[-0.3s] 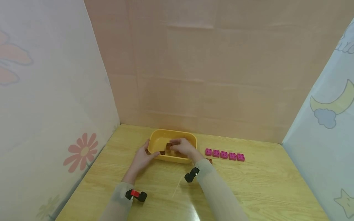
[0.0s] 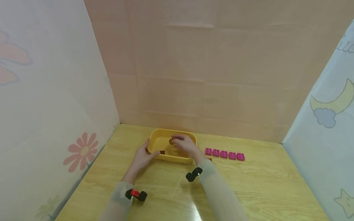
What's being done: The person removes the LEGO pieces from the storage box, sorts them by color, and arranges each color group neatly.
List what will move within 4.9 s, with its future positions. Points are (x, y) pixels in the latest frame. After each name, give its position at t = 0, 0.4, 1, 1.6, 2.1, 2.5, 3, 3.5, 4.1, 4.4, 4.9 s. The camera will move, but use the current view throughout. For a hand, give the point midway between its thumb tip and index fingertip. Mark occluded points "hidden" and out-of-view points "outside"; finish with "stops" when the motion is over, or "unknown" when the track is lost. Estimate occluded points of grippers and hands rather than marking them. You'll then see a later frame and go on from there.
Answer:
brown LEGO brick: (171, 142) (178, 137) (203, 139) (220, 159) (217, 163) stops
right hand: (174, 139) (181, 135) (206, 142) (222, 161) (219, 165) (219, 164) (219, 165) (218, 165) (218, 164) (219, 162) (214, 154)

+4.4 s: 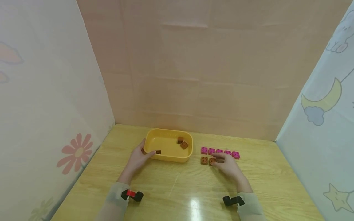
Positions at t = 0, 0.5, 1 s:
right hand: (215, 160) (210, 153) (188, 144)

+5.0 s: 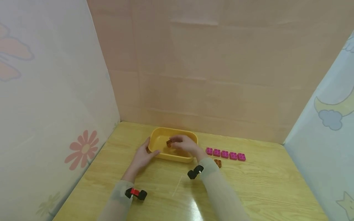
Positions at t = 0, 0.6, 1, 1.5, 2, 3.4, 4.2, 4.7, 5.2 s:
brown LEGO brick: (169, 143) (193, 138) (217, 145) (230, 157) (228, 164) stops
right hand: (172, 143) (196, 137) (218, 146) (232, 159) (229, 165) (228, 165) (229, 164) (232, 160) (217, 151)

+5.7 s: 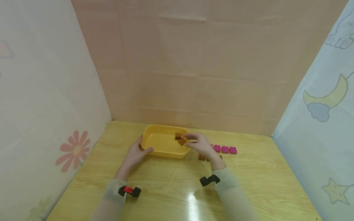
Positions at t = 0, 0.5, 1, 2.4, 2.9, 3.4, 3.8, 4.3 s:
brown LEGO brick: (182, 141) (182, 141) (178, 144) (175, 143) (175, 143) (174, 140) (179, 136) (203, 139)
right hand: (187, 141) (178, 138) (176, 138) (176, 145) (176, 145) (176, 141) (182, 138) (205, 140)

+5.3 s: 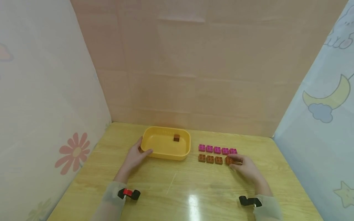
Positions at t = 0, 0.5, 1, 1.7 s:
right hand: (232, 162) (230, 162) (231, 162) (208, 144)

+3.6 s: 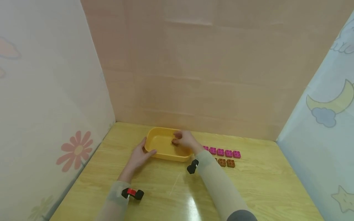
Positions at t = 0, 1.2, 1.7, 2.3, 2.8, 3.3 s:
brown LEGO brick: (175, 142) (174, 142) (180, 137) (207, 141) (230, 150) (242, 161)
right hand: (175, 139) (176, 146) (182, 139) (210, 143) (234, 151) (246, 164)

